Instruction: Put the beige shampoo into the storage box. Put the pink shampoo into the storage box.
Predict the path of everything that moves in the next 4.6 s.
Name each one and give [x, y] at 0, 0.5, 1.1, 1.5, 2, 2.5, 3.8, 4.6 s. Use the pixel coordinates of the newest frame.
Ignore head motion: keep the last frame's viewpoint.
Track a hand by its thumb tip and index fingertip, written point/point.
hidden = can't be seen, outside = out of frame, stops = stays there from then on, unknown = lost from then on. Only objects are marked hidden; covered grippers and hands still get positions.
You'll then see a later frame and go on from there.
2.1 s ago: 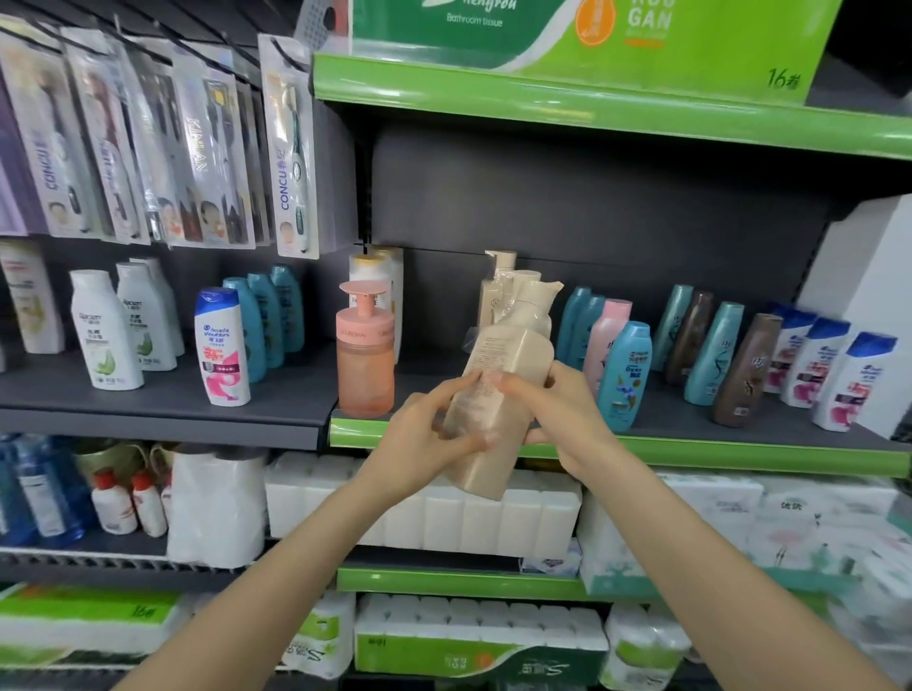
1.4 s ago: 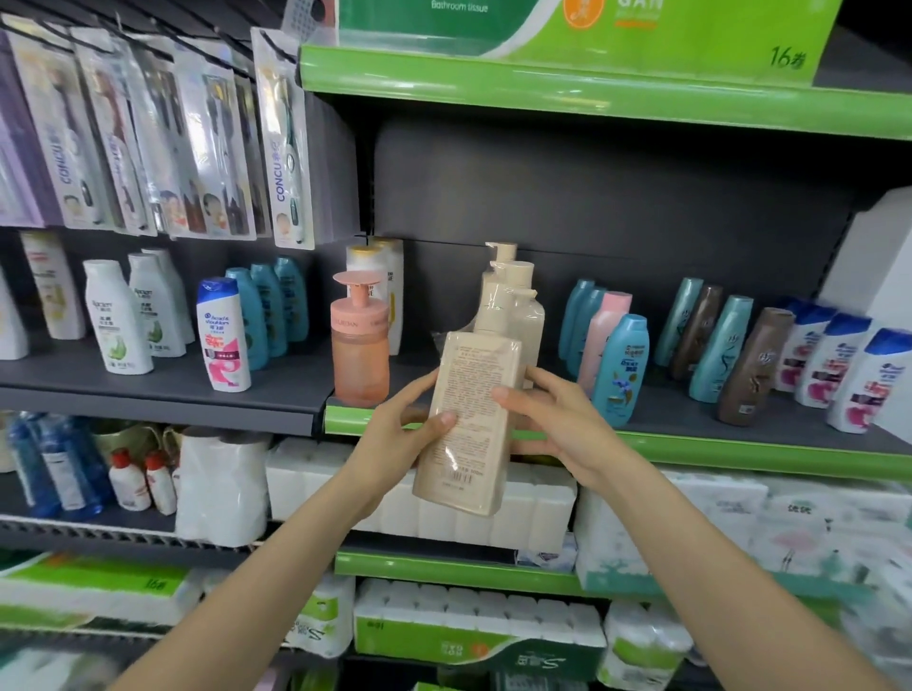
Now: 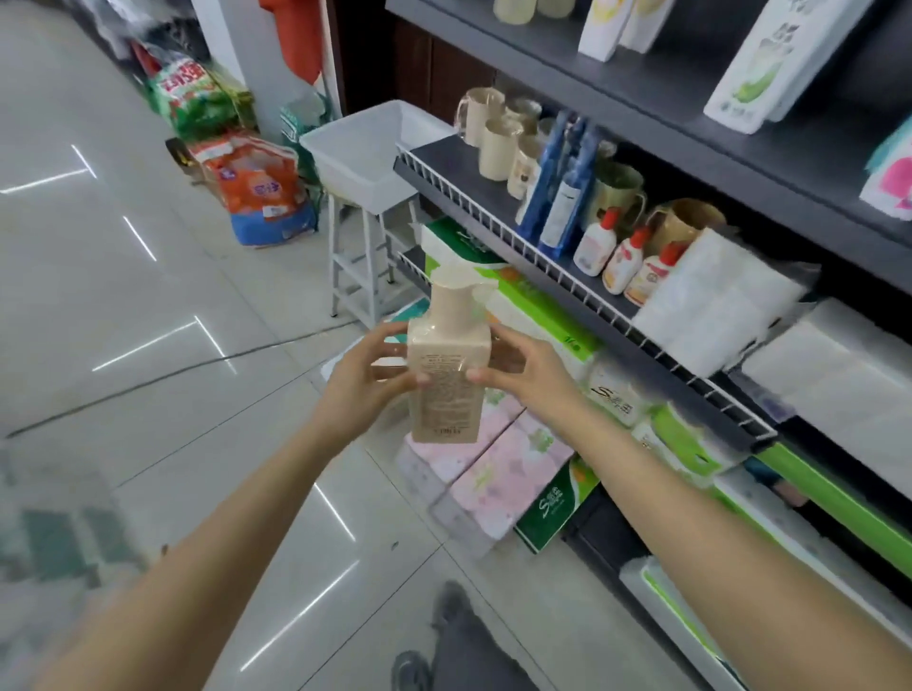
beige pump shampoo bottle: [447, 370] [333, 264] [263, 139] [305, 96] [369, 84] [399, 113] stops
left hand: [431, 376]/[419, 327] [309, 242]/[304, 218] [237, 110]/[243, 93] [284, 74]/[293, 61] [343, 59]/[361, 50] [367, 84]/[392, 85] [369, 70]/[376, 78] [434, 122]/[452, 131]
right hand: [466, 378]/[468, 328] [338, 248]/[349, 227] [256, 113]/[271, 100] [298, 74]/[312, 63] [364, 70]/[378, 60] [395, 106]/[412, 102] [386, 89]/[396, 96] [457, 142]/[469, 154]

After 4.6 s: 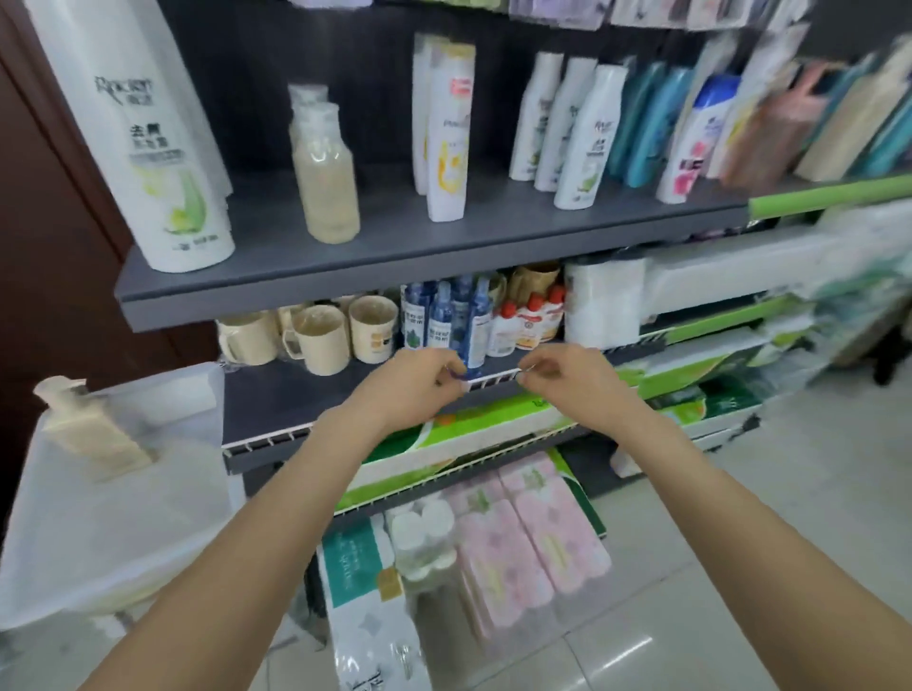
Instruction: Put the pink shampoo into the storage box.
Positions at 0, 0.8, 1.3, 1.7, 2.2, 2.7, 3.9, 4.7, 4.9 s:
beige pump shampoo bottle: hidden [779, 91] [779, 91] [779, 91] [779, 91] [776, 85] [883, 36] outside outside
left hand: [466, 381]/[465, 370] [771, 194]/[766, 193] outside outside [841, 26]/[854, 23] [792, 40]/[779, 27] [907, 7]/outside outside outside
right hand: [516, 374]/[515, 371] [795, 200]/[782, 200] outside outside [886, 8]/[878, 14] [796, 37]/[785, 23] outside outside outside

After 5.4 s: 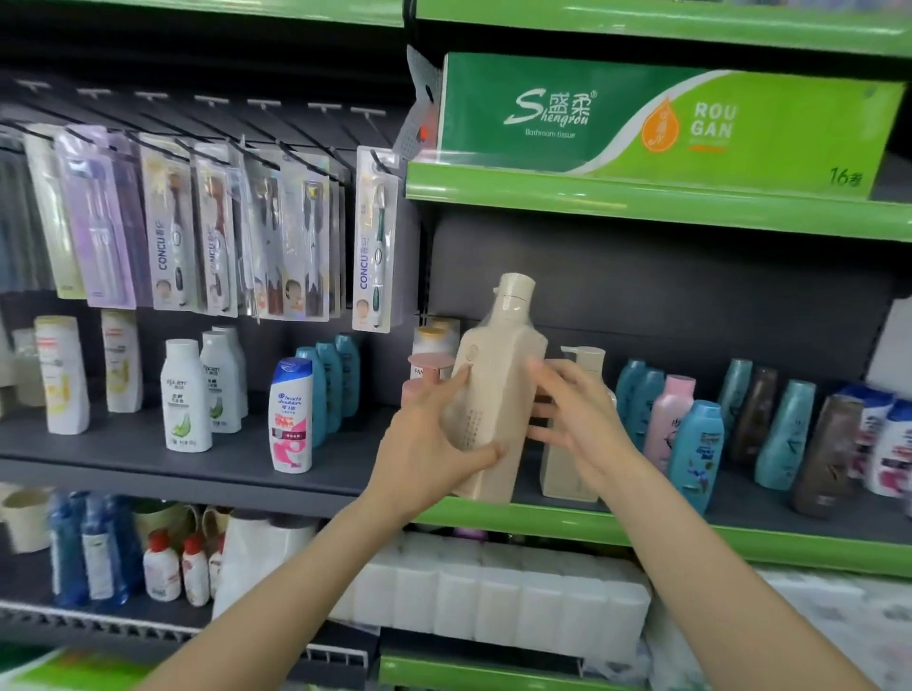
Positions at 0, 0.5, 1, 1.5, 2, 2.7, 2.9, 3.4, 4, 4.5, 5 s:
beige pump shampoo bottle: [494, 402] [481, 405] [484, 409] [482, 413] [480, 419] [487, 412] [499, 408] [526, 344] [545, 342] [548, 357] [552, 359]
left hand: [510, 447]/[470, 361] [485, 437]/[474, 377] [466, 432]/[462, 396] [464, 418]/[459, 402] [496, 434]/[459, 396] [513, 438]/[470, 359] [516, 414]/[483, 353] [536, 335]/[505, 280] [535, 334]/[520, 309] [536, 354]/[533, 349] [537, 359]/[539, 354]
right hand: [525, 362]/[520, 366] [493, 369]/[493, 371] [522, 374]/[507, 362] [519, 377]/[511, 353] [476, 379]/[498, 368] [500, 367]/[504, 367] [522, 372]/[526, 359] [544, 319]/[543, 287] [552, 321]/[548, 301] [558, 352]/[554, 334] [559, 367]/[555, 349]

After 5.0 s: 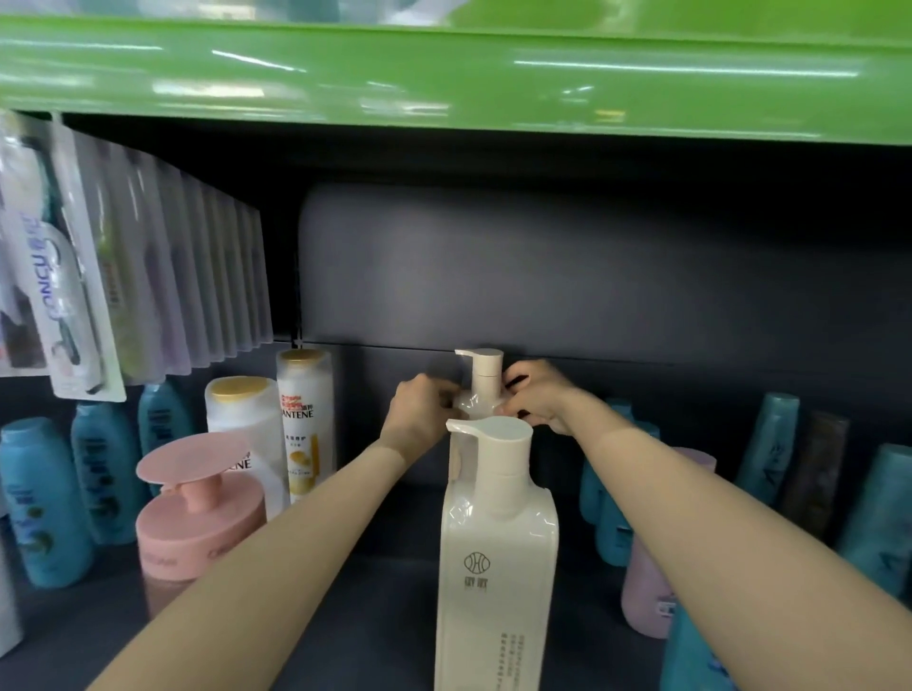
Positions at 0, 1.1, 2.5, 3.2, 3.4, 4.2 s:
beige pump shampoo bottle: [476, 413] [453, 465] [453, 465] [453, 465] [453, 465] hidden
pink pump shampoo bottle: [200, 539] [200, 539] [180, 555] outside outside hidden
left hand: [459, 410]/[464, 400] [213, 396]/[214, 369] [136, 631]/[154, 495] outside outside unknown
right hand: [495, 420]/[493, 389] [308, 378]/[298, 357] [139, 584]/[201, 520] outside outside unknown

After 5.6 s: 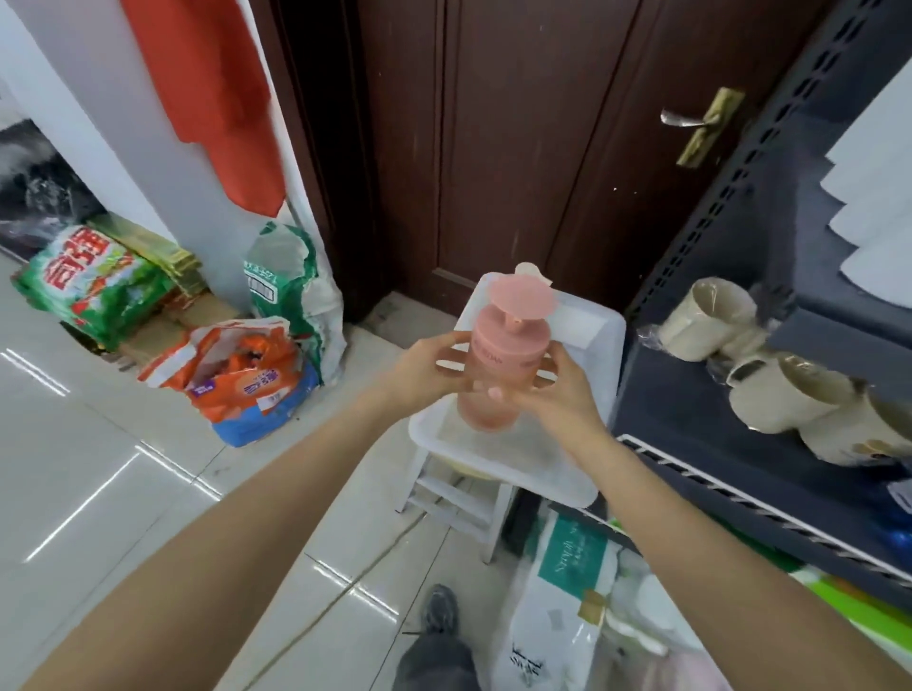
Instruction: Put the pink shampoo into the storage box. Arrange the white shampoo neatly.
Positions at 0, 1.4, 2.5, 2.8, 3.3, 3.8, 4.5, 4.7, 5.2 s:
pink pump shampoo bottle: [504, 359] [516, 383] [502, 360] [502, 360] [502, 360] hidden hidden hidden hidden
left hand: [479, 387]/[480, 340] [484, 379]/[489, 366] outside outside unknown
right hand: [487, 388]/[520, 341] [514, 405]/[536, 378] outside outside unknown

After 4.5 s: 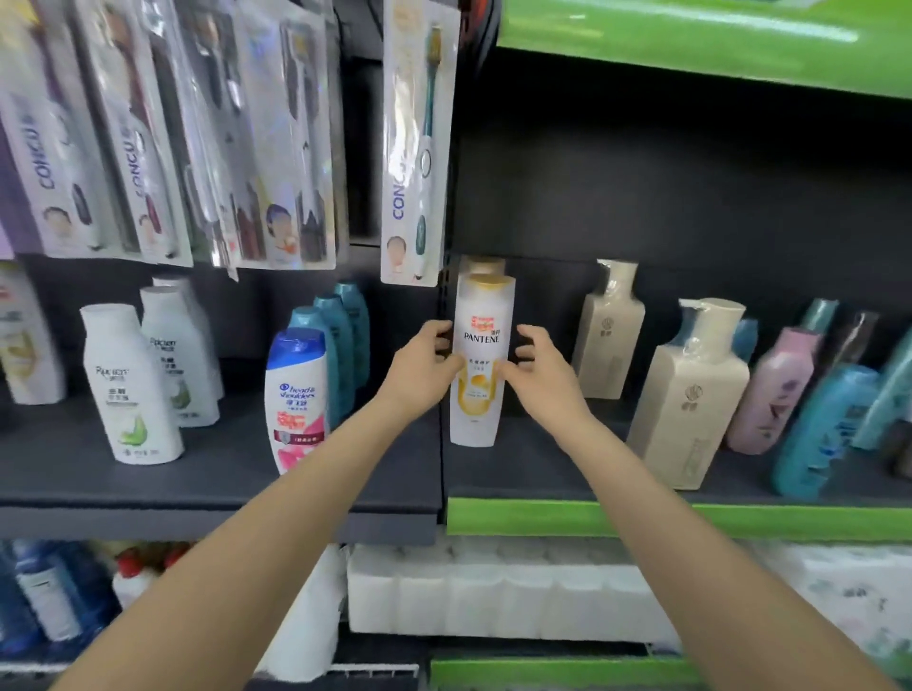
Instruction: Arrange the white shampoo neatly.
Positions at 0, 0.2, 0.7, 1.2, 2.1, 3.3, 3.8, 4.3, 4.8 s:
white Pantene shampoo bottle: [480, 362] [479, 360] [492, 366] [522, 361] [501, 358] [492, 356] [486, 357] [491, 363] [493, 361]
left hand: [465, 351]/[452, 319] [464, 356]/[456, 322] [491, 389]/[475, 315] [540, 387]/[515, 301] [489, 421]/[485, 366] [501, 379]/[485, 313] [500, 370]/[461, 289] [493, 352]/[484, 272] [495, 318]/[494, 273]
right hand: [493, 355]/[514, 321] [485, 343]/[497, 323] [488, 338]/[504, 329] [529, 320]/[534, 317] [524, 335]/[510, 329] [496, 330]/[501, 296] [488, 334]/[489, 295] [503, 327]/[495, 300] [498, 269]/[496, 245]

